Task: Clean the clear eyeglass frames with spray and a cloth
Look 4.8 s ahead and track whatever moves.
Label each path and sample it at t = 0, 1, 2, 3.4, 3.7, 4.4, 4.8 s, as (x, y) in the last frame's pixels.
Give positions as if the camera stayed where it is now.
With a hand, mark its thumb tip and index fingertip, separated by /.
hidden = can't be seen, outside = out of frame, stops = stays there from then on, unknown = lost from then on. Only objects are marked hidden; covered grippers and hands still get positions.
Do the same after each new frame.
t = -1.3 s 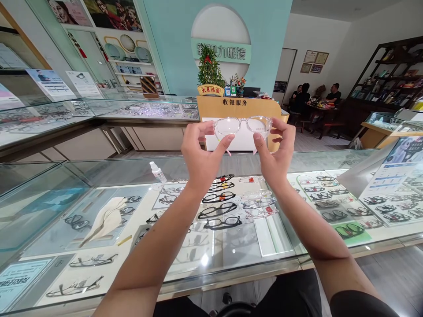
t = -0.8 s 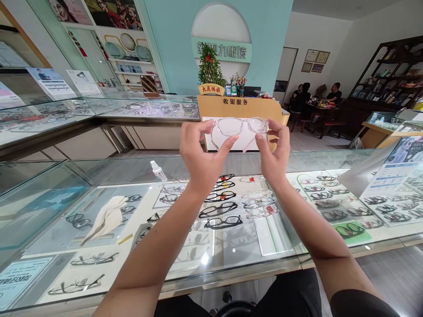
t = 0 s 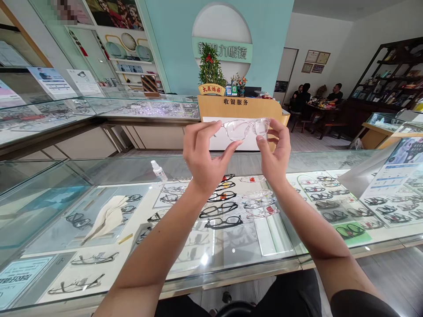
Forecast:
clear pink eyeglasses: (247, 129) (247, 126) (242, 126) (239, 128) (239, 128) (243, 137) (246, 141)
left hand: (242, 147)/(221, 124) (238, 139)/(218, 123) (239, 141)/(214, 120) (234, 141)/(212, 118) (235, 141)/(213, 118) (245, 149)/(233, 123) (247, 150)/(237, 122)
right hand: (260, 138)/(268, 121) (258, 137)/(275, 121) (256, 140)/(271, 121) (268, 125)/(259, 133) (268, 126)/(258, 131) (255, 141)/(252, 143) (252, 144)/(250, 149)

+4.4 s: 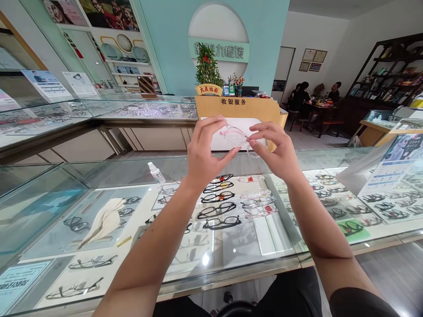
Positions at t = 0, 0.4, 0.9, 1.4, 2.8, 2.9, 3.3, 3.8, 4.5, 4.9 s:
clear pink eyeglasses: (238, 137) (241, 140) (244, 134) (239, 136) (252, 182) stops
clear pink eyeglasses: (254, 195) (254, 195) (254, 195) (254, 195) (254, 195) (254, 195) (255, 193) (256, 184) (225, 185) (230, 187)
left hand: (241, 149)/(228, 123) (243, 150)/(232, 122) (240, 145)/(238, 143) (242, 141)/(241, 143) (252, 182)/(251, 183) (252, 182)/(251, 183) (257, 192)/(253, 191) (255, 184)/(250, 186) (224, 186)/(222, 189) (228, 190)/(225, 191)
right hand: (251, 141)/(247, 143) (247, 144)/(246, 149) (249, 137)/(247, 141) (241, 148)/(235, 143) (279, 154)/(291, 164) (278, 154)/(290, 164) (276, 156)/(288, 166) (288, 149)/(285, 165) (229, 200)/(232, 197) (233, 199)/(237, 200)

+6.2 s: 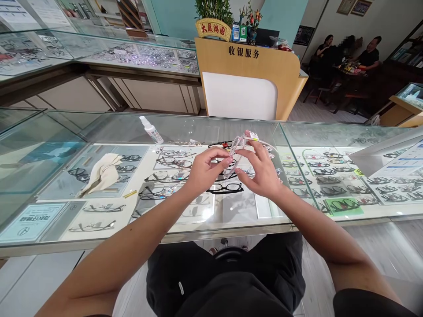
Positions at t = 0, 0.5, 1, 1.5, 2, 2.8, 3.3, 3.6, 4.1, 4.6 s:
clear pink eyeglasses: (235, 154) (212, 133) (223, 144) (239, 154) (245, 146) (249, 145) (253, 142) (252, 141) (246, 148) (233, 155)
small white spray bottle: (152, 130) (152, 130) (152, 130) (152, 130) (152, 130) (148, 120) (213, 143) (216, 148) (208, 154) (218, 155)
left hand: (233, 160)/(231, 159) (217, 142)/(212, 144) (227, 152)/(221, 152) (239, 168)/(234, 168) (172, 130)/(162, 122) (170, 129)/(155, 110) (219, 152)/(211, 125) (223, 153)/(223, 139) (192, 127)/(215, 158) (222, 147)/(222, 162)
right hand: (237, 168)/(234, 152) (243, 160)/(243, 158) (236, 166)/(235, 161) (233, 172)/(231, 164) (238, 166)/(236, 159) (242, 162)/(240, 154) (247, 156)/(243, 150) (249, 154)/(244, 150) (246, 158)/(240, 157) (236, 170)/(229, 167)

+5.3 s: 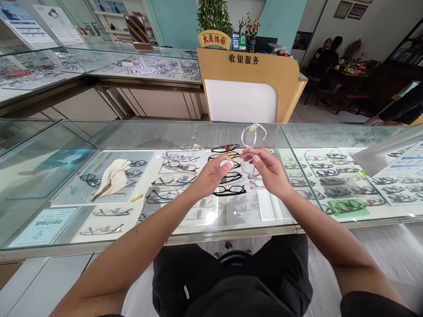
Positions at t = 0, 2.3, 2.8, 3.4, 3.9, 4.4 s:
clear pink eyeglasses: (250, 148) (255, 147) (256, 148) (256, 146) (261, 142) (252, 148)
small white spray bottle: (226, 165) (147, 143) stops
cream cleaning cloth: (113, 178) hidden (118, 178) (79, 148) (198, 143) (218, 151)
left hand: (233, 161)/(231, 171) (138, 162)/(126, 159) (138, 165)/(124, 162) (102, 127)/(86, 132) (198, 126)/(193, 126) (217, 154)/(208, 148)
right hand: (252, 156)/(243, 155) (258, 155)/(251, 152) (257, 156)/(250, 153) (258, 155)/(251, 152) (262, 150)/(254, 149) (253, 158)/(246, 157)

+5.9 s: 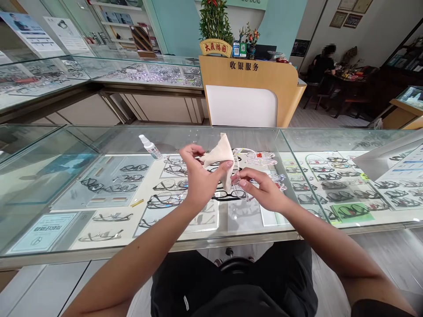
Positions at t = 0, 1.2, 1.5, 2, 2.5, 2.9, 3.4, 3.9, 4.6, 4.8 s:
cream cleaning cloth: (221, 156) (228, 157) (228, 158) (232, 161) stops
left hand: (231, 163)/(202, 152) (236, 162)/(221, 167) (236, 163)/(233, 167) (237, 166)/(234, 168) (242, 168)/(236, 167) (232, 157)/(238, 163) (241, 166)/(235, 166) (241, 170)/(234, 157) (243, 172)/(240, 172) (241, 168)/(238, 167)

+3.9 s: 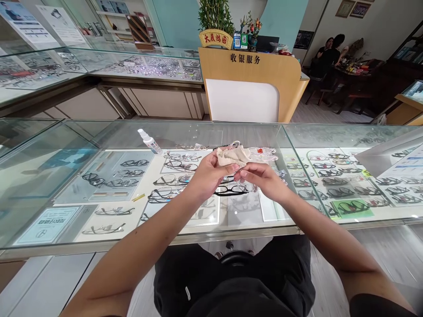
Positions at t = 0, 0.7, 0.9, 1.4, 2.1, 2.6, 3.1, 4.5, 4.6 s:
clear pink eyeglasses: (238, 164) (239, 162) (239, 163) (241, 166) (241, 168) (250, 157) (239, 174) (240, 164) (247, 158)
cream cleaning cloth: (232, 157) (235, 157) (233, 159) (232, 156) (233, 156) (225, 152) (222, 178) (229, 171) (229, 164)
left hand: (241, 165)/(235, 152) (243, 167)/(240, 167) (242, 162)/(238, 162) (240, 166)/(236, 158) (240, 165)/(236, 158) (222, 143)/(231, 148) (225, 161)/(226, 177) (235, 160)/(233, 167) (230, 153)/(230, 160)
right hand: (239, 172)/(236, 179) (242, 170)/(239, 177) (239, 173)/(236, 179) (243, 169)/(240, 178) (242, 169)/(239, 177) (249, 165)/(244, 171) (251, 177)/(238, 175) (257, 168)/(244, 168) (259, 164)/(248, 164)

